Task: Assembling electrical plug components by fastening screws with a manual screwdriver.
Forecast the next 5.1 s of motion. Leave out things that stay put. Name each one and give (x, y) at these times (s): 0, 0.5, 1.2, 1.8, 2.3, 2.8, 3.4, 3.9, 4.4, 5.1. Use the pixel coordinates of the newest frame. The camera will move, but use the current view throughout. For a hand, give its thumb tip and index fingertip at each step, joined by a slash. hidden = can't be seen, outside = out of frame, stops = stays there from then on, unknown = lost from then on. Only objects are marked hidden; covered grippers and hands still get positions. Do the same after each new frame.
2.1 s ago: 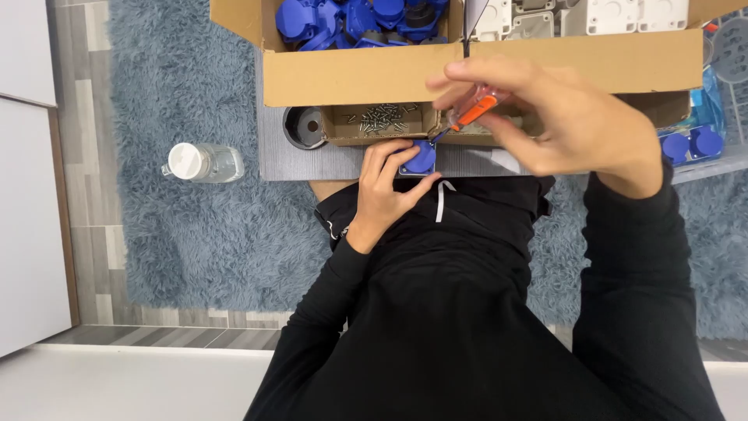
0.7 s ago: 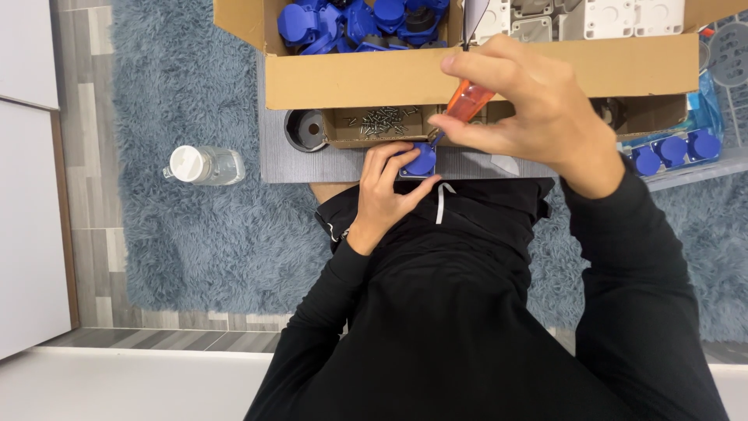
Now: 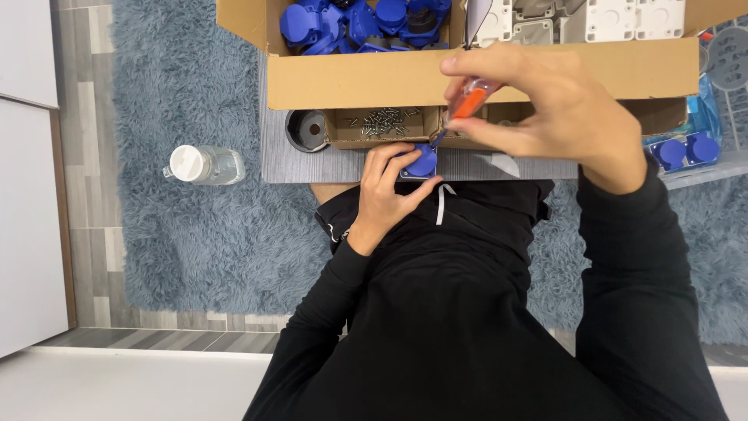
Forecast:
right hand: (462, 120)/(450, 64) (446, 128)/(443, 70) (424, 115)/(458, 69) (457, 131)/(448, 79) (462, 134)/(443, 79) (443, 121)/(451, 79) (456, 128)/(453, 73) (473, 130)/(459, 70) (438, 109)/(475, 64) (446, 124)/(459, 78)

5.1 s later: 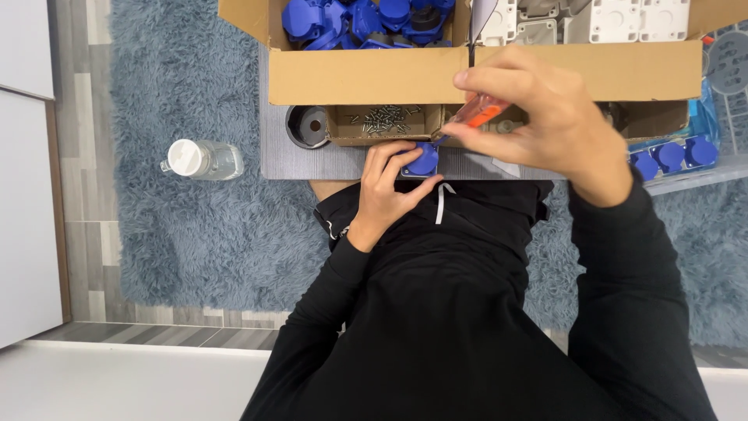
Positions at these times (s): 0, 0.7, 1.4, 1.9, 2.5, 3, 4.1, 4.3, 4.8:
orange-handled screwdriver: (467, 117) (469, 116) (470, 116) (470, 116) (469, 116) (475, 117) (475, 117) (476, 117) (496, 96)
right hand: (450, 123)/(464, 76) (452, 123)/(467, 73) (456, 124)/(469, 78) (484, 123)/(467, 71) (486, 128)/(473, 64) (441, 122)/(475, 62) (462, 135)/(476, 68) (447, 119)/(484, 52) (487, 107)/(557, 45)

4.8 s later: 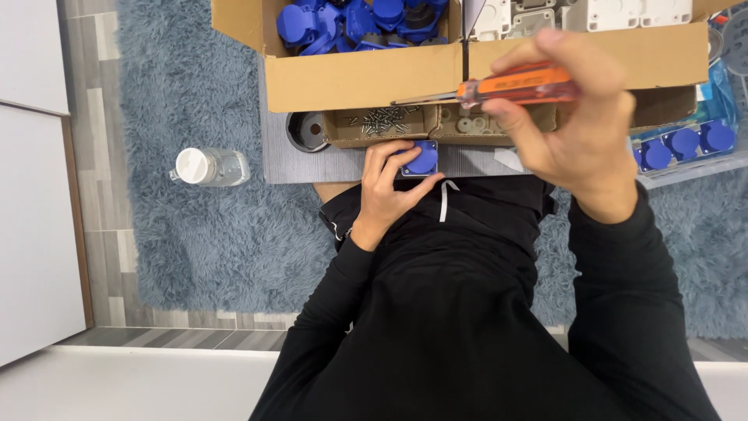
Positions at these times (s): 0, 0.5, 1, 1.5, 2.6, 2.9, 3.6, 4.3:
orange-handled screwdriver: (489, 91) (456, 115) (447, 108) (470, 111) (516, 121) (520, 118) (522, 123) (549, 113)
small metal screw: hidden hidden hidden hidden (388, 126) (391, 120) (394, 122) (415, 130)
left hand: (437, 173)/(418, 150) (419, 183)/(417, 149) (426, 180)/(403, 163) (441, 186)/(405, 157) (390, 132)/(387, 113) (387, 125)/(386, 113) (393, 124)/(391, 116) (394, 123)/(391, 103)
right hand: (482, 102)/(548, 36) (459, 121)/(461, 95) (445, 111)/(448, 85) (471, 119)/(481, 88) (547, 118)/(606, 97) (551, 116)/(611, 94) (549, 121)/(613, 101) (574, 106)/(683, 74)

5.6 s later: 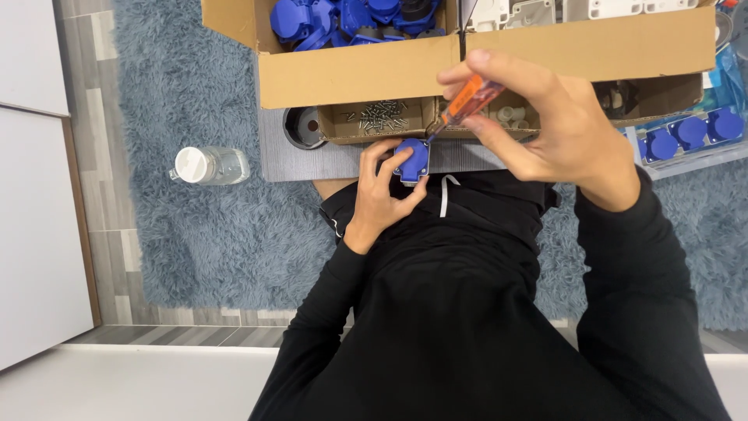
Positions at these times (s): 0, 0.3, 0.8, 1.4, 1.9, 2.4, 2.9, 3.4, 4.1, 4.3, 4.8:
orange-handled screwdriver: (459, 109) (458, 104) (461, 108) (463, 118) (459, 116) (459, 117) (458, 116) (457, 124) (456, 116) (455, 114) (455, 121)
right hand: (465, 120)/(476, 57) (437, 108)/(459, 46) (485, 107)/(460, 50) (420, 128)/(453, 69) (463, 136)/(453, 86) (475, 129)/(453, 77) (434, 124)/(457, 72) (454, 134)/(456, 91) (473, 129)/(449, 76) (440, 118)/(441, 75) (485, 129)/(443, 81)

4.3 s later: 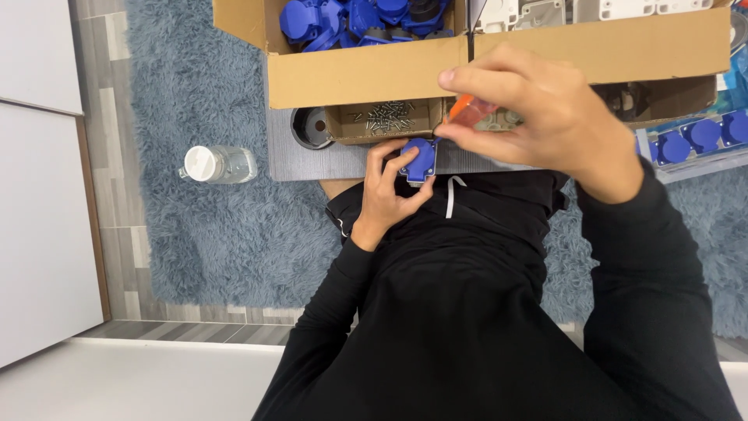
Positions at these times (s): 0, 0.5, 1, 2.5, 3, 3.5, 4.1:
orange-handled screwdriver: (462, 115) (449, 120) (453, 119) (440, 114) (447, 121) (433, 134) (433, 136)
right hand: (446, 118)/(448, 75) (492, 129)/(451, 81) (428, 108)/(456, 66) (454, 135)/(435, 81) (451, 139)/(428, 85) (431, 130)/(416, 86) (425, 135)/(438, 69)

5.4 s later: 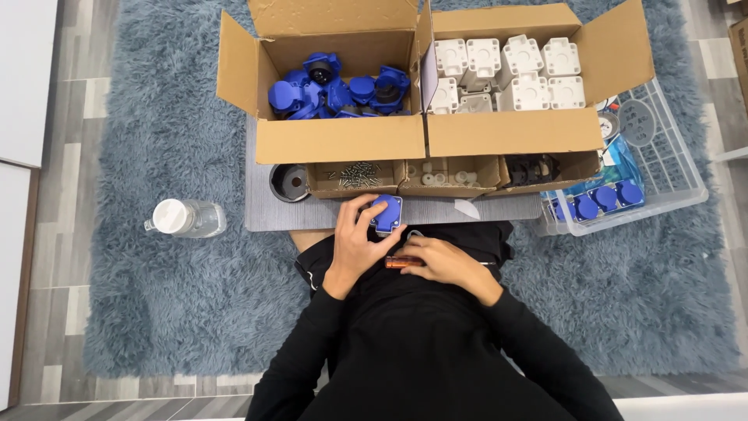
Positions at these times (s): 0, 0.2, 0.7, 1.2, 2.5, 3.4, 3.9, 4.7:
white socket box with blue cover: (386, 214) (388, 218) (416, 233) (430, 239) (406, 215) (413, 217) (414, 209) (416, 209)
left hand: (402, 223)/(386, 204) (401, 229)/(390, 208) (415, 255)/(407, 224) (420, 260)/(412, 205) (409, 240)/(399, 191) (415, 239)/(406, 193) (417, 238)/(411, 207) (416, 235)/(405, 189)
right hand: (403, 273)/(399, 257) (404, 271)/(404, 257) (458, 243)/(416, 233) (427, 263)/(430, 212) (420, 243)/(426, 193) (419, 249)/(429, 197) (428, 227)/(425, 178) (434, 221)/(431, 177)

